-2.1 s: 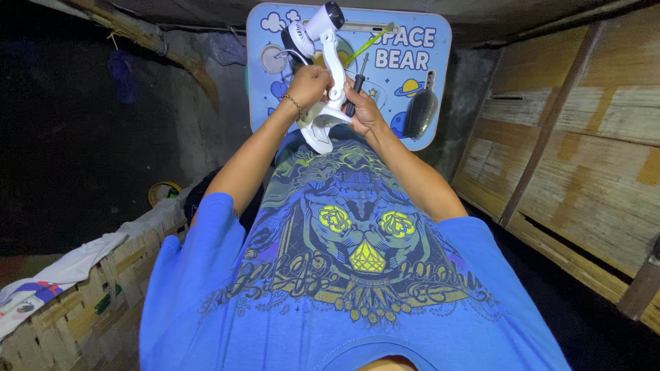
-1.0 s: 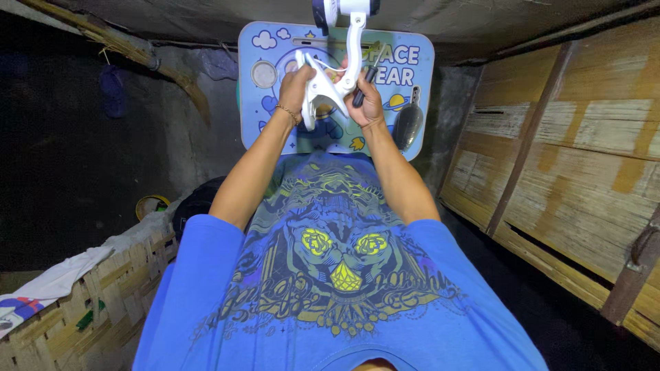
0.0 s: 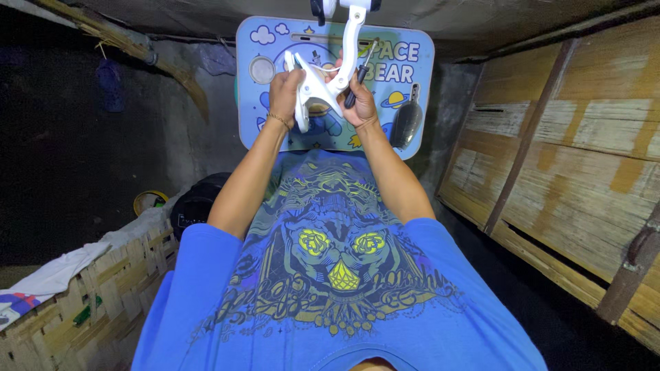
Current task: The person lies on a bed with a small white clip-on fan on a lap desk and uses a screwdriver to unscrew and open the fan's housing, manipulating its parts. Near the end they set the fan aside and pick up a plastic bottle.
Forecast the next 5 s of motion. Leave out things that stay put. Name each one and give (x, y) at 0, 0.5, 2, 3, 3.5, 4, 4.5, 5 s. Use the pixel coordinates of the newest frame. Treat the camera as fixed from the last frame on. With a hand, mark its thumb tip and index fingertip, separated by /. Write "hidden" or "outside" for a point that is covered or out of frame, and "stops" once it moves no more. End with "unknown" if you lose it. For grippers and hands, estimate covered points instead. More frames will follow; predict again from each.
white clip-on fan: (338, 70) (331, 62) (326, 63) (337, 92) (330, 90) (334, 86) (336, 87) (341, 100)
black-handled screwdriver: (361, 76) (358, 70) (351, 87) (345, 106) (346, 111) (347, 110) (347, 109) (356, 124)
left hand: (301, 73)/(306, 77) (299, 65)/(296, 64) (333, 106)/(329, 88) (330, 120)/(323, 103) (324, 116)/(314, 105) (333, 117)/(329, 106) (331, 118)/(329, 107) (317, 103)/(301, 117)
right hand: (354, 76)/(341, 51) (351, 73)/(337, 52) (342, 83)/(329, 70) (330, 93)/(330, 91) (322, 109)/(324, 101) (332, 98)/(329, 105) (333, 97)/(328, 101) (343, 117)/(336, 118)

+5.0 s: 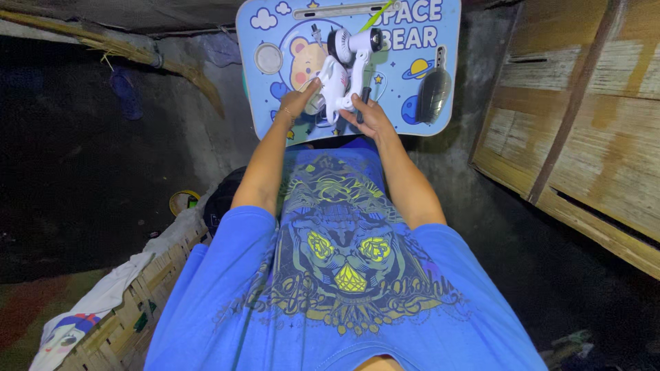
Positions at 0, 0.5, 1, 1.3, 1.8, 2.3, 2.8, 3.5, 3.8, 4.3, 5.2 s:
white clip-on fan: (346, 72) (355, 60) (351, 51) (343, 47) (342, 73) (338, 61) (337, 68) (335, 71) (335, 71) (337, 73) (348, 67)
black-handled screwdriver: (365, 96) (378, 90) (376, 69) (373, 63) (363, 84) (351, 74) (346, 79) (341, 82) (341, 82) (340, 83) (360, 91)
left hand: (322, 81)/(309, 97) (327, 92)/(328, 87) (322, 65)/(323, 73) (321, 60)/(326, 71) (320, 76)/(321, 92) (313, 59)/(305, 67) (310, 56)/(304, 60) (304, 59)/(298, 67) (304, 59)/(299, 67) (305, 61)/(300, 77) (311, 53)/(324, 70)
right hand: (351, 90)/(344, 92) (368, 97)/(355, 89) (366, 76)/(352, 74) (361, 70)/(361, 78) (347, 82)/(349, 92) (335, 69)/(332, 73) (345, 79)/(346, 74) (344, 83)/(343, 83) (344, 80)/(343, 81) (346, 82)/(346, 80) (348, 71)/(343, 72)

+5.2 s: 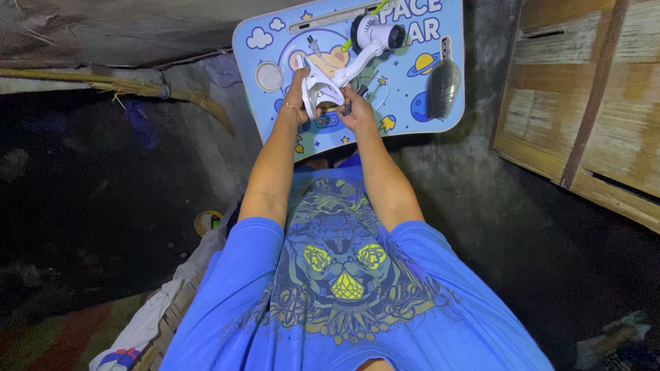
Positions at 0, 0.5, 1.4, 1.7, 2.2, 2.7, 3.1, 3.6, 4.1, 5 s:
black-handled screwdriver: (360, 94) (364, 93) (363, 83) (366, 83) (373, 85) (371, 89) (382, 86) (365, 46) (341, 51) (338, 64)
right hand: (346, 76)/(340, 77) (350, 76)/(344, 77) (353, 75)/(346, 75) (355, 77)/(349, 72) (359, 76)/(353, 72) (356, 81)/(354, 74) (371, 75)/(365, 75) (364, 58)/(369, 48) (347, 60)/(349, 49) (351, 70)/(344, 63)

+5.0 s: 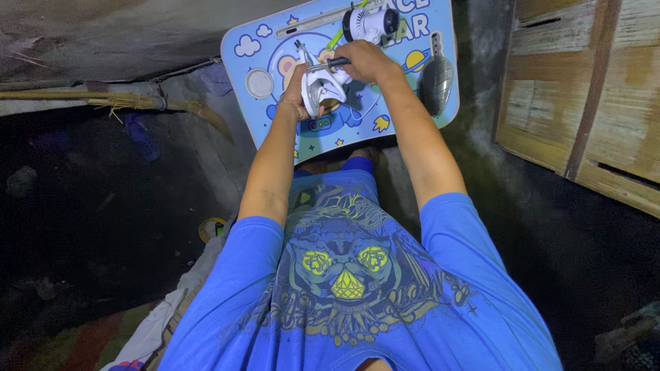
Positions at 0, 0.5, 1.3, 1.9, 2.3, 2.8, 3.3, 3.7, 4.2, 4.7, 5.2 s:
white clip-on fan: (342, 68) (340, 63) (332, 52) (308, 27) (306, 14) (302, 6) (303, 20) (295, 35) (299, 41) (304, 48) (310, 52)
black-handled screwdriver: (333, 63) (334, 66) (332, 59) (316, 22) outside outside outside outside outside outside outside
left hand: (306, 61)/(326, 77) (300, 59)/(320, 73) (285, 56)/(313, 67) (279, 39)/(301, 37) (316, 27)/(308, 11) (321, 16)/outside (310, 13)/outside (308, 31)/(301, 4) (320, 51)/(324, 19) (321, 56)/(327, 25) (326, 56)/(332, 28)
right hand: (347, 68)/(340, 61) (354, 85)/(331, 59) (345, 68)/(334, 50) (322, 42)/(322, 19) (301, 17)/(319, 6) (301, 4)/(318, 11) (315, 7)/(313, 11) outside (306, 2)/outside (315, 11)/(309, 6) (319, 10)/(311, 4)

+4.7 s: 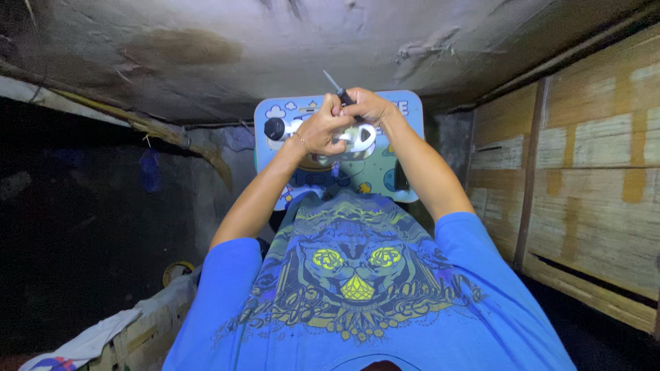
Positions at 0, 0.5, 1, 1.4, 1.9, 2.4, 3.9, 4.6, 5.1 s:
white clip-on fan: (328, 138) (333, 141) (337, 144) (336, 144) (347, 141) (348, 132) (324, 128) (318, 127) (319, 129)
black-handled screwdriver: (341, 93) (348, 96) (361, 95) (361, 97) (368, 91) (357, 102) (354, 86) (335, 118) (334, 117)
left hand: (341, 146)/(351, 125) (345, 146)/(355, 127) (350, 146)/(358, 131) (348, 149)/(357, 130) (350, 144)/(349, 126) (352, 135)/(342, 109) (324, 116)/(319, 103) (304, 105)/(302, 100) (305, 106)/(303, 103)
right hand: (341, 115)/(338, 111) (346, 115)/(340, 110) (352, 106)/(341, 103) (349, 109)/(341, 104) (358, 113)/(357, 109) (361, 118)/(355, 109) (349, 99)/(350, 87) (341, 129)/(340, 113) (338, 127)/(338, 113)

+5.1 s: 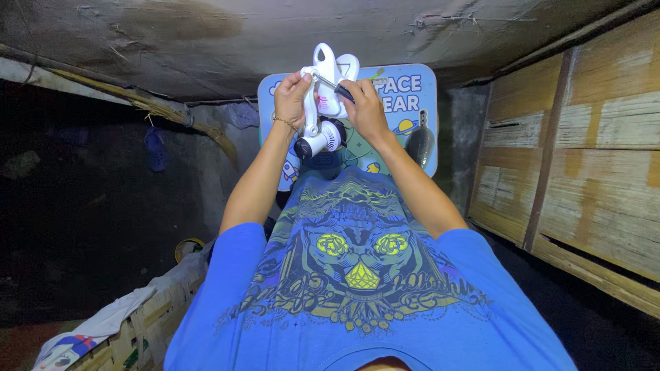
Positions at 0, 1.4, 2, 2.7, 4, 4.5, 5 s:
black-handled screwdriver: (338, 89) (335, 91) (346, 76) (342, 83) (341, 98) (345, 86) (341, 86)
right hand: (342, 100)/(342, 84) (338, 86)/(334, 97) (354, 86)/(352, 71) (347, 92)/(347, 80) (345, 96)/(343, 100) (352, 92)/(348, 81) (352, 92)/(344, 81)

